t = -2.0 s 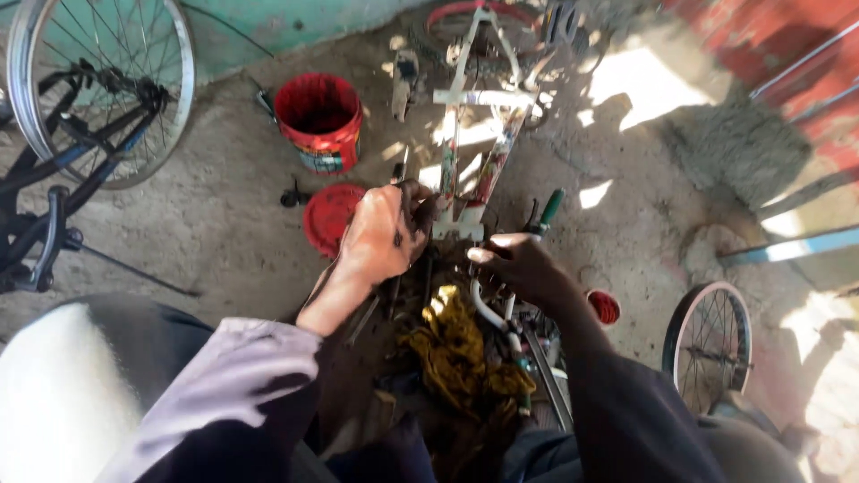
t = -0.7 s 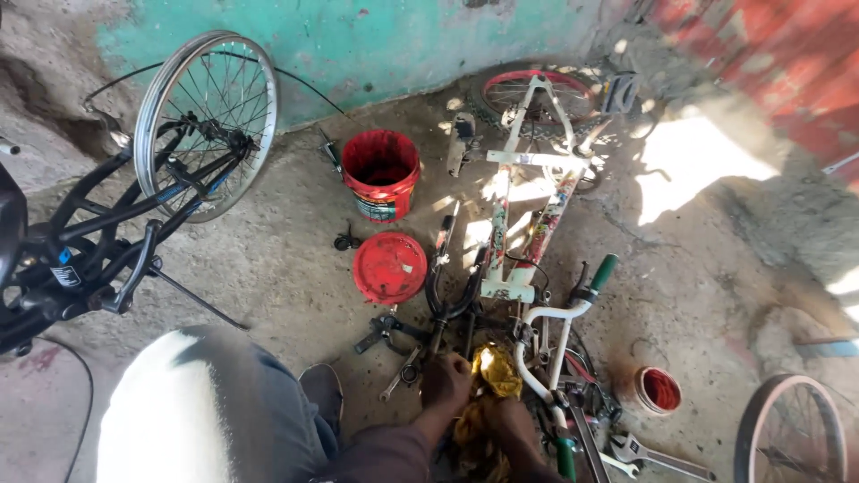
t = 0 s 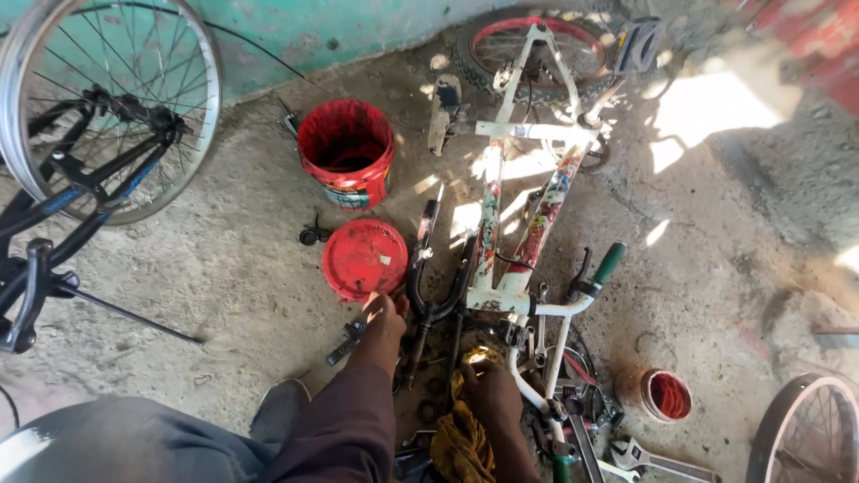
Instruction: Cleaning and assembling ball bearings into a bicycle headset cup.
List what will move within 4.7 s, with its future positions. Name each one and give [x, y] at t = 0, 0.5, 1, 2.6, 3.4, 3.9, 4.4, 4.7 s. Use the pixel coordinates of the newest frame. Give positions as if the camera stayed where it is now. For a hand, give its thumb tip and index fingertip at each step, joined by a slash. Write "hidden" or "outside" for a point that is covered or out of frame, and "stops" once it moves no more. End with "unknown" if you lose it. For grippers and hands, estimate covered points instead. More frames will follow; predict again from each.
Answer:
red round plastic lid: [365, 260] [365, 260] [363, 262] [357, 254] [473, 250] [494, 259] [489, 259] [487, 257]
left hand: [375, 292]/[388, 289] [390, 299]/[389, 297] [347, 285]/[346, 277] [323, 283]/[312, 285] [425, 301]/[390, 290] [450, 313]/[426, 304] [443, 316]/[415, 309] [436, 312]/[411, 305]
right hand: [465, 367]/[471, 378] [453, 390]/[449, 390] [444, 359]/[428, 361] [427, 343]/[417, 342] [648, 330]/[619, 326] [646, 349]/[650, 356] [711, 342]/[693, 344] [731, 343]/[713, 318]

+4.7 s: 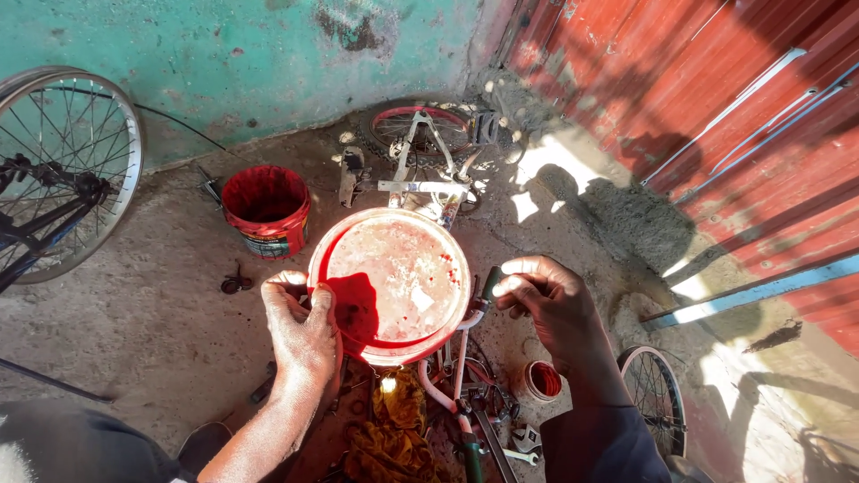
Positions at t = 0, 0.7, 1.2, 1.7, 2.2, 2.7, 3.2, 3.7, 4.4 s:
red round plastic lid: [391, 284] [392, 287] [396, 296] [391, 298] [387, 300] [402, 316] [412, 322] [410, 324] [437, 354]
left hand: [325, 288]/[305, 285] [325, 287]/[307, 284] [330, 290]/[311, 284] [330, 299]/[312, 288] [335, 302]/[315, 294] [345, 300]/[325, 294] [352, 295]/[342, 298] [358, 296]/[345, 298] [381, 309]/[383, 310]
right hand: [510, 279]/[503, 268] [470, 301]/[461, 287] [527, 262]/[509, 253] [472, 343]/[475, 338] [394, 434]/[391, 442] [490, 322]/[476, 324] [470, 318]/[473, 309] [462, 318]/[474, 314] [395, 326]/[397, 301]

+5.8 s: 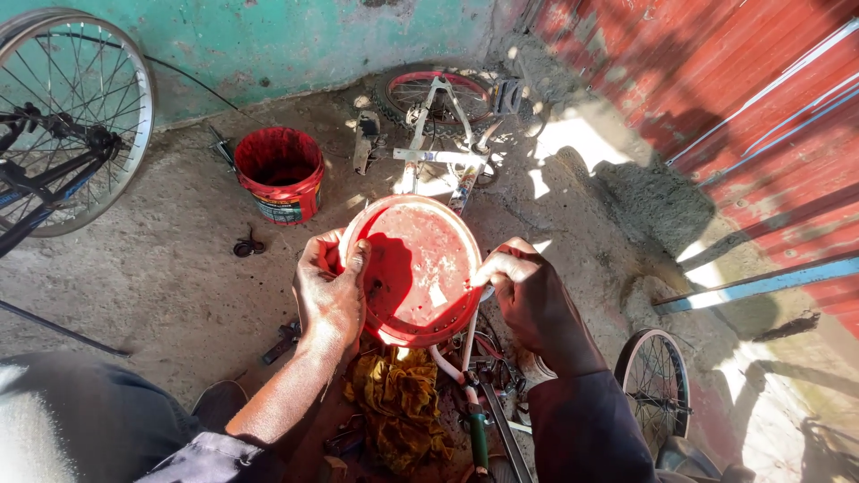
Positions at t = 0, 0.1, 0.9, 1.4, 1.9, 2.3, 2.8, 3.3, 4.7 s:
red round plastic lid: [412, 270] [410, 269] [403, 262] [405, 260] [528, 286] [603, 327] [448, 236] [411, 223] [251, 289]
left hand: [368, 236]/[355, 234] [365, 235]/[353, 231] [360, 229]/[348, 224] [358, 228]/[344, 221] [448, 304]/[445, 264] [480, 315]/[478, 291] [383, 221]/[357, 200] [341, 209]/[319, 202] [202, 312]/[206, 307]
right hand: [492, 275]/[481, 287] [489, 276]/[477, 287] [482, 282]/[466, 299] [520, 246]/[503, 241] [474, 284]/[465, 258] [483, 278]/[462, 252] [484, 272]/[463, 255] [418, 313]/[419, 328] [493, 281]/[485, 265]

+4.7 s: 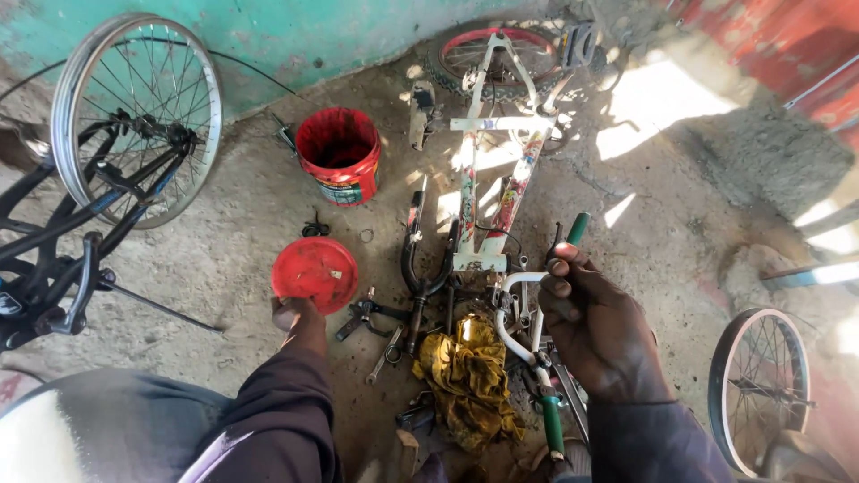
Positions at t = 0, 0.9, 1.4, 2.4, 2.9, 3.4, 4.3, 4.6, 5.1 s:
red round plastic lid: [315, 275] [310, 293] stops
dirty yellow rag: [464, 381] [482, 388] [499, 409] [468, 356] [474, 365] [480, 353] stops
left hand: [274, 297]/[277, 292] [486, 348]/[476, 367] [481, 346]/[495, 331] [484, 311]/[477, 316] [508, 313]/[490, 306] [481, 302]/[509, 288] [433, 336]/[453, 314] [420, 350]/[437, 327] [414, 359]/[426, 334]
right hand: [571, 270]/[561, 251] [587, 275]/[569, 268] [536, 317]/[533, 316] [492, 419]/[535, 435] [534, 331]/[538, 343] [519, 321]/[511, 329] [623, 328]/[532, 272] [545, 319]/[515, 306] [635, 334]/[536, 262]

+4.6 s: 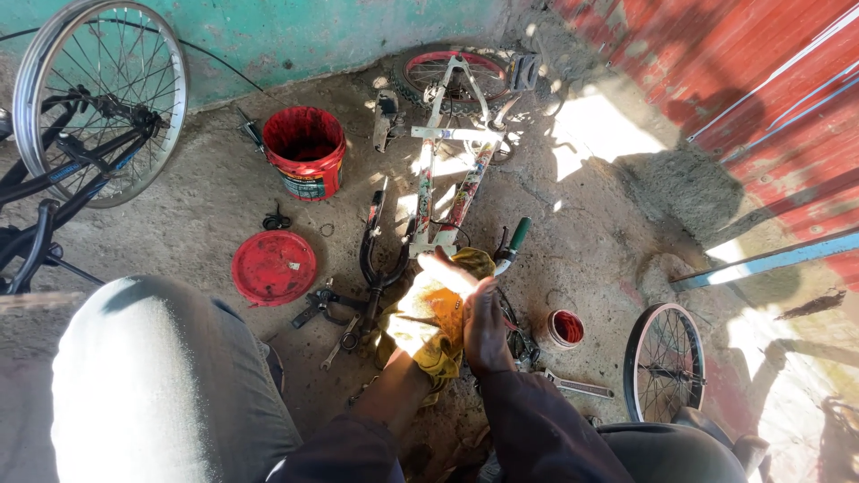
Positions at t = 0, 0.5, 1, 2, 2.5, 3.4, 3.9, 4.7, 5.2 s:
dirty yellow rag: [429, 319] [428, 319] [429, 314] [411, 302] [406, 305] [411, 304] [429, 296] [390, 351] [403, 347]
left hand: [377, 329]/[394, 307] [371, 338]/[383, 315] [373, 342]/[380, 318] [380, 350]/[380, 329] [384, 360]/[381, 342] [385, 371]/[382, 358] [388, 380]/[385, 370] [402, 345]/[399, 341] [356, 255]/[345, 262]
right hand: [488, 283]/[464, 280] [556, 282]/[481, 232] [467, 293]/[465, 287] [408, 336]/[417, 285] [425, 301]/[427, 264] [471, 288]/[463, 283] [483, 278]/[465, 266] [509, 301]/[506, 300] [482, 273]/[469, 279]

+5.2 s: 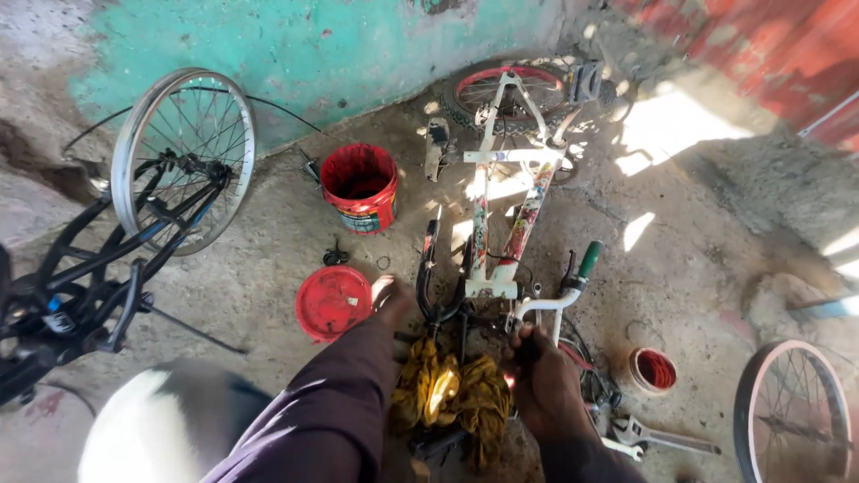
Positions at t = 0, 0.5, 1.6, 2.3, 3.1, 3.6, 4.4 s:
small metal bearing retainer ring: [384, 262] hidden [614, 294] [619, 272] [609, 281] [608, 268] [567, 262]
left hand: [412, 289]/[402, 296] [393, 251]/[390, 252] [591, 295]/[613, 288] [603, 284]/[614, 250] [608, 308]/[625, 261] [601, 302]/[619, 245] [553, 251]/[574, 262]
right hand: [544, 325]/[529, 334] [535, 308]/[515, 319] [632, 294]/[606, 299] [649, 279]/[627, 274] [651, 279]/[627, 286] [659, 277]/[623, 279] [636, 280]/[611, 274]

